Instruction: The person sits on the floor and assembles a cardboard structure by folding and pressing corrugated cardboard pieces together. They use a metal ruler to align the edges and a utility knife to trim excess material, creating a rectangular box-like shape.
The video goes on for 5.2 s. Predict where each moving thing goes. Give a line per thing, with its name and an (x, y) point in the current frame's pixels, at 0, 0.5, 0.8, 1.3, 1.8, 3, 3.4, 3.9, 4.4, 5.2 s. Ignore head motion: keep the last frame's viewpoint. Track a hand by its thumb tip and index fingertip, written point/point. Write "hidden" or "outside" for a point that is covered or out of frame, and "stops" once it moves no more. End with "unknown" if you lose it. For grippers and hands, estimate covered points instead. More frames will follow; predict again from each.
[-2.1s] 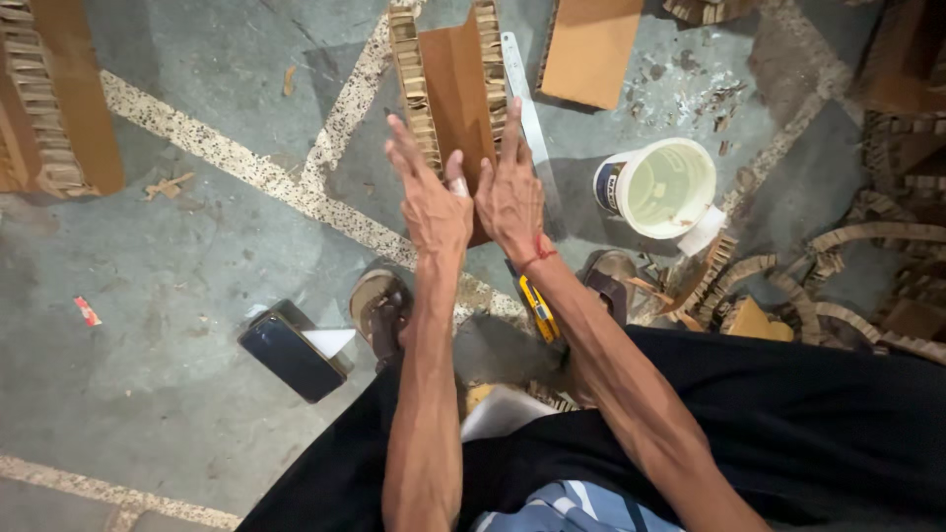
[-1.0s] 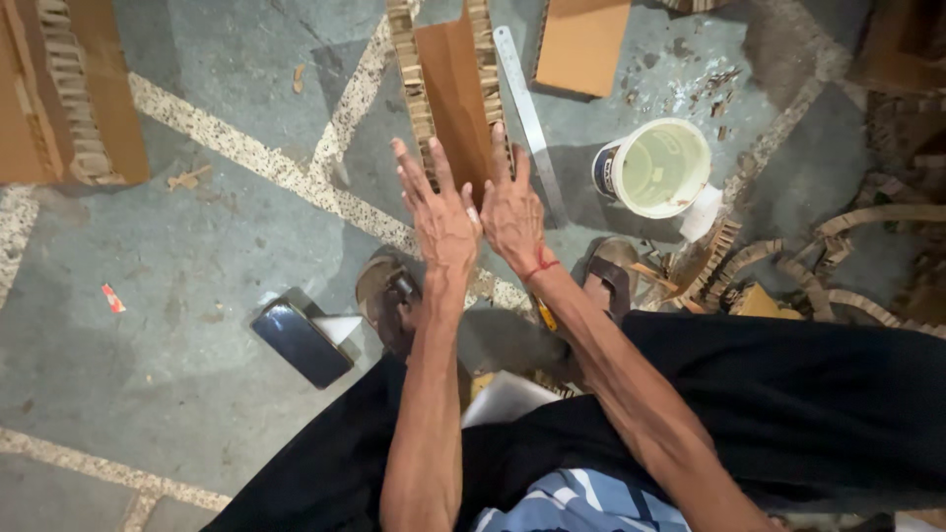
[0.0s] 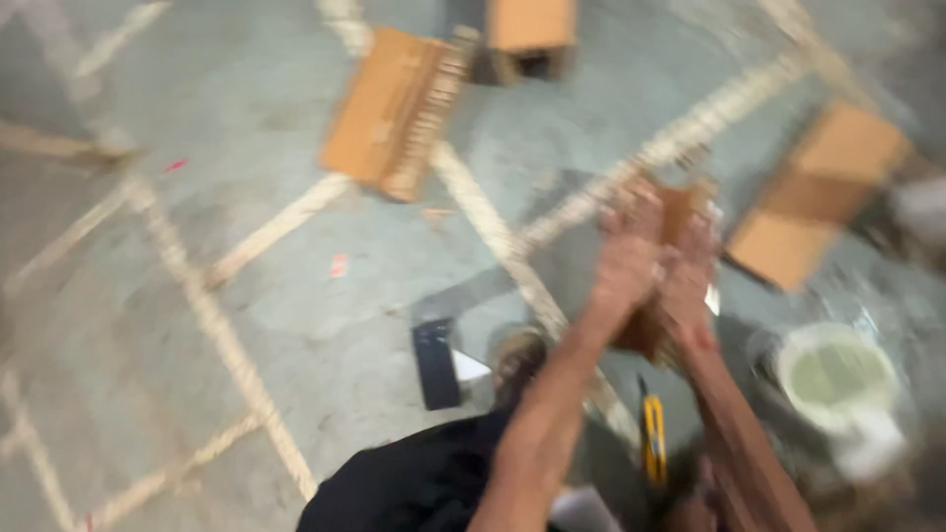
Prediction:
U-shaped folded honeycomb cardboard piece: (662, 266) (661, 230) (659, 227) (657, 241) (657, 251) (669, 248) (669, 244) (661, 262) (666, 243) (677, 248)
left hand: (671, 251)/(650, 199) (667, 212)/(657, 163) (674, 207)/(656, 155) (677, 194)/(663, 144) (682, 201)/(668, 148) (664, 253)/(642, 207) (656, 264)/(638, 216) (656, 273)/(632, 226) (646, 287)/(628, 240) (673, 220)/(631, 183)
right hand: (658, 262)/(696, 223) (662, 219)/(704, 186) (671, 217)/(712, 180) (674, 195)/(725, 163) (678, 208)/(726, 173) (658, 273)/(708, 249) (658, 278)/(705, 250) (648, 302)/(698, 269) (653, 308)/(699, 274) (696, 243)/(767, 214)

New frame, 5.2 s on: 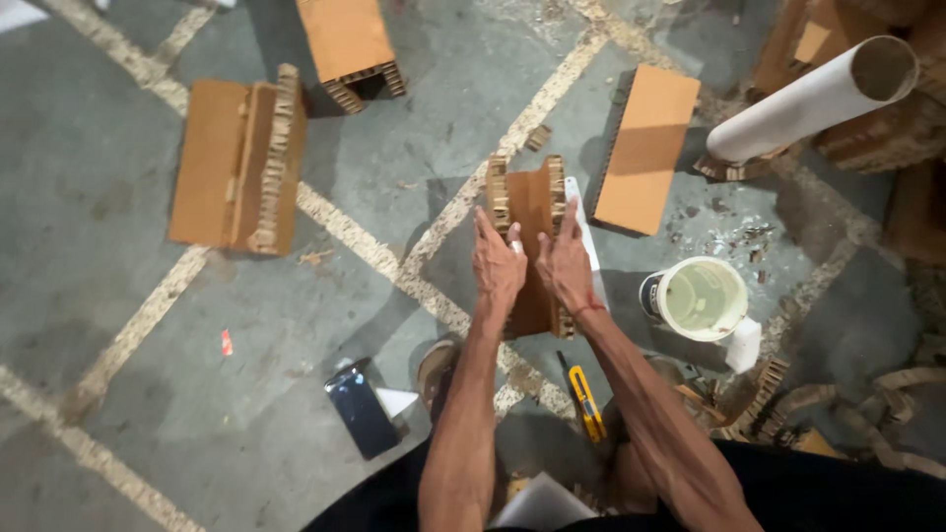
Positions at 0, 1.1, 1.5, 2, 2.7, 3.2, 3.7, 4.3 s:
left hand: (517, 225)/(474, 205) (517, 218)/(494, 205) stops

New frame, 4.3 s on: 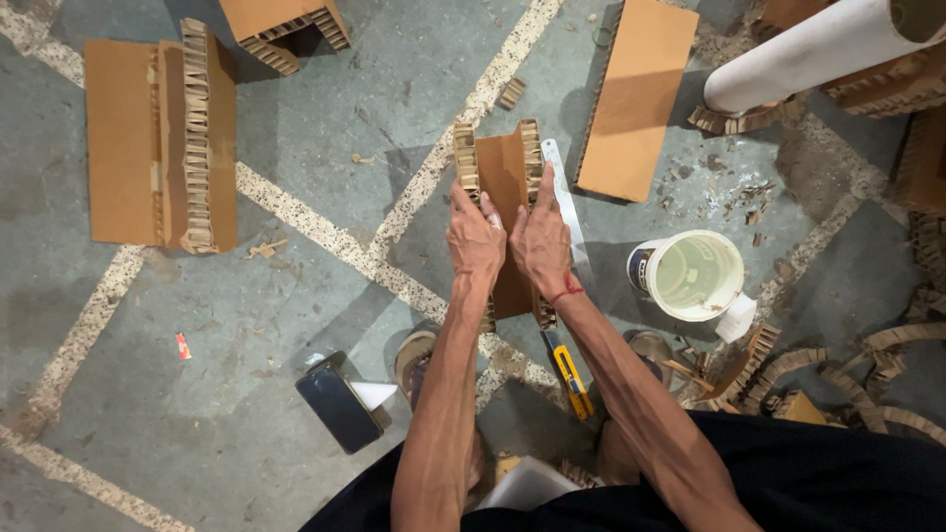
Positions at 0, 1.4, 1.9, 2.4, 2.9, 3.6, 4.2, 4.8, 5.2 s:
left hand: (484, 194)/(458, 178) (484, 197)/(460, 181) (484, 197)/(460, 180) (484, 197)/(459, 182) (485, 196)/(458, 179) (445, 197)/(440, 191) (449, 210)/(454, 207) (475, 204)/(457, 191) (474, 202)/(456, 194)
right hand: (522, 211)/(558, 163) (523, 210)/(558, 165) (522, 211)/(558, 165) (521, 211)/(557, 165) (523, 212)/(559, 165) (523, 220)/(573, 169) (520, 222)/(551, 188) stops

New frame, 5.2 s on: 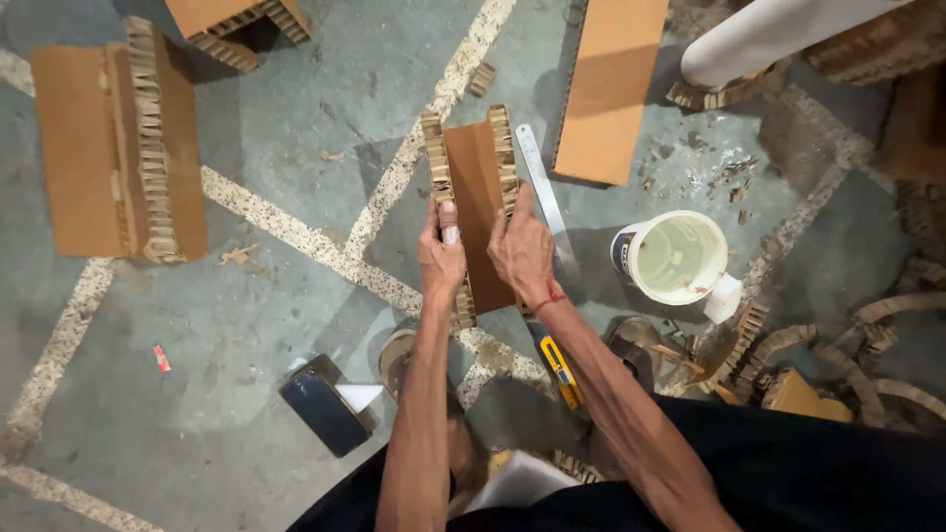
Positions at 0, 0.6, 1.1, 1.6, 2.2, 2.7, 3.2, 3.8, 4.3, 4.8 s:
left hand: (449, 205)/(433, 195) (471, 208)/(430, 193) (469, 211)/(429, 194) (471, 210)/(429, 194) (473, 217)/(427, 194) (473, 217)/(428, 190) (473, 219)/(426, 192) (465, 223)/(429, 191) stops

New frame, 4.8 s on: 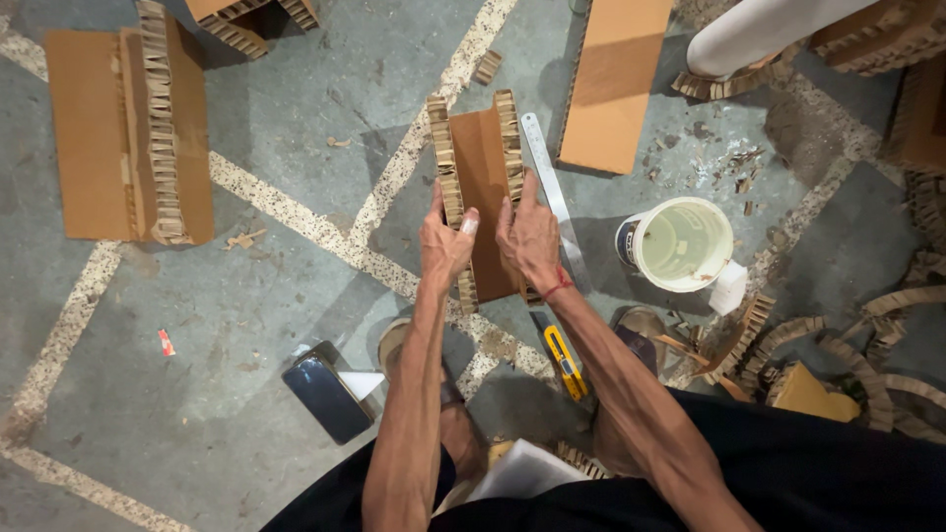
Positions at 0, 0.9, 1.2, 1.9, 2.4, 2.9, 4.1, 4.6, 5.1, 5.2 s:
U-shaped folded honeycomb cardboard piece: (482, 202) (485, 205) (490, 208) (497, 234) (497, 233) (515, 217) (489, 244) (480, 257) (491, 253) (498, 256)
left hand: (473, 213)/(438, 181) (476, 221)/(435, 180) (479, 234)/(435, 186) (492, 279)/(437, 232) (493, 285)/(439, 239) (500, 284)/(437, 227) (465, 304)/(451, 245) (448, 320)/(462, 295) (455, 313)/(468, 281) (452, 311)/(468, 279)
right hand: (507, 200)/(532, 169) (512, 207)/(536, 174) (516, 221)/(548, 183) (521, 266)/(554, 233) (521, 272)/(558, 241) (530, 277)/(573, 243) (532, 291)/(529, 267) (538, 299)/(528, 270) (555, 289)/(540, 253) (556, 278)/(542, 251)

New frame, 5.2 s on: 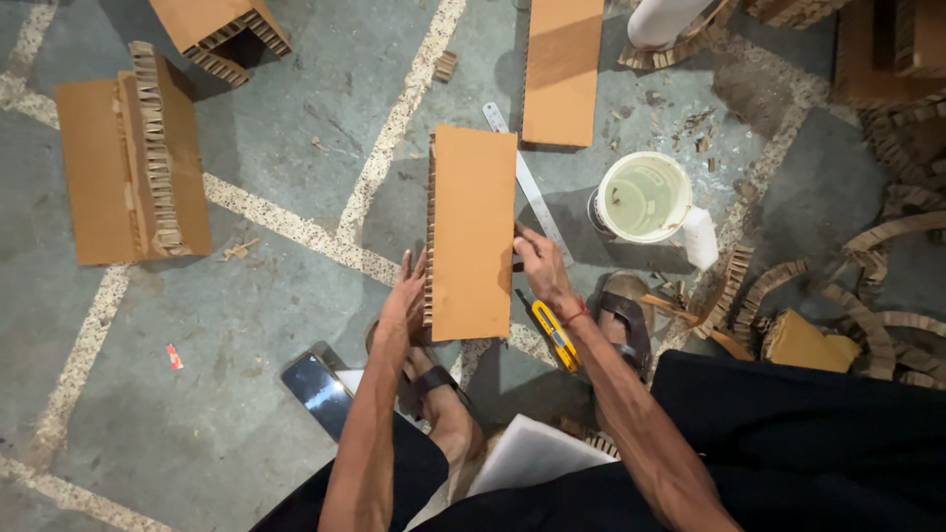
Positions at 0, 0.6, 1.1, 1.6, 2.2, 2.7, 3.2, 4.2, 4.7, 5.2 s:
U-shaped folded honeycomb cardboard piece: (471, 233) (476, 234) (486, 231) (492, 229) (474, 172) (470, 158) (477, 160) (489, 143) (471, 134) (451, 133)
left hand: (438, 297)/(450, 264) (444, 300)/(454, 262) (427, 279)/(434, 232) (442, 258)/(448, 226) (435, 196)/(433, 184) (434, 171)/(433, 169) (452, 165)/(440, 167) (455, 102)/(459, 47) (442, 80)/(438, 51) (421, 73)/(424, 51)
right hand: (522, 240)/(506, 217) (508, 233)/(512, 214) (518, 232)/(517, 216) (520, 230)/(517, 212) (483, 176)/(491, 150) (479, 161)/(509, 111) (483, 162)/(514, 121) (491, 141)/(514, 97) (480, 131)/(519, 77) (455, 135)/(489, 71)

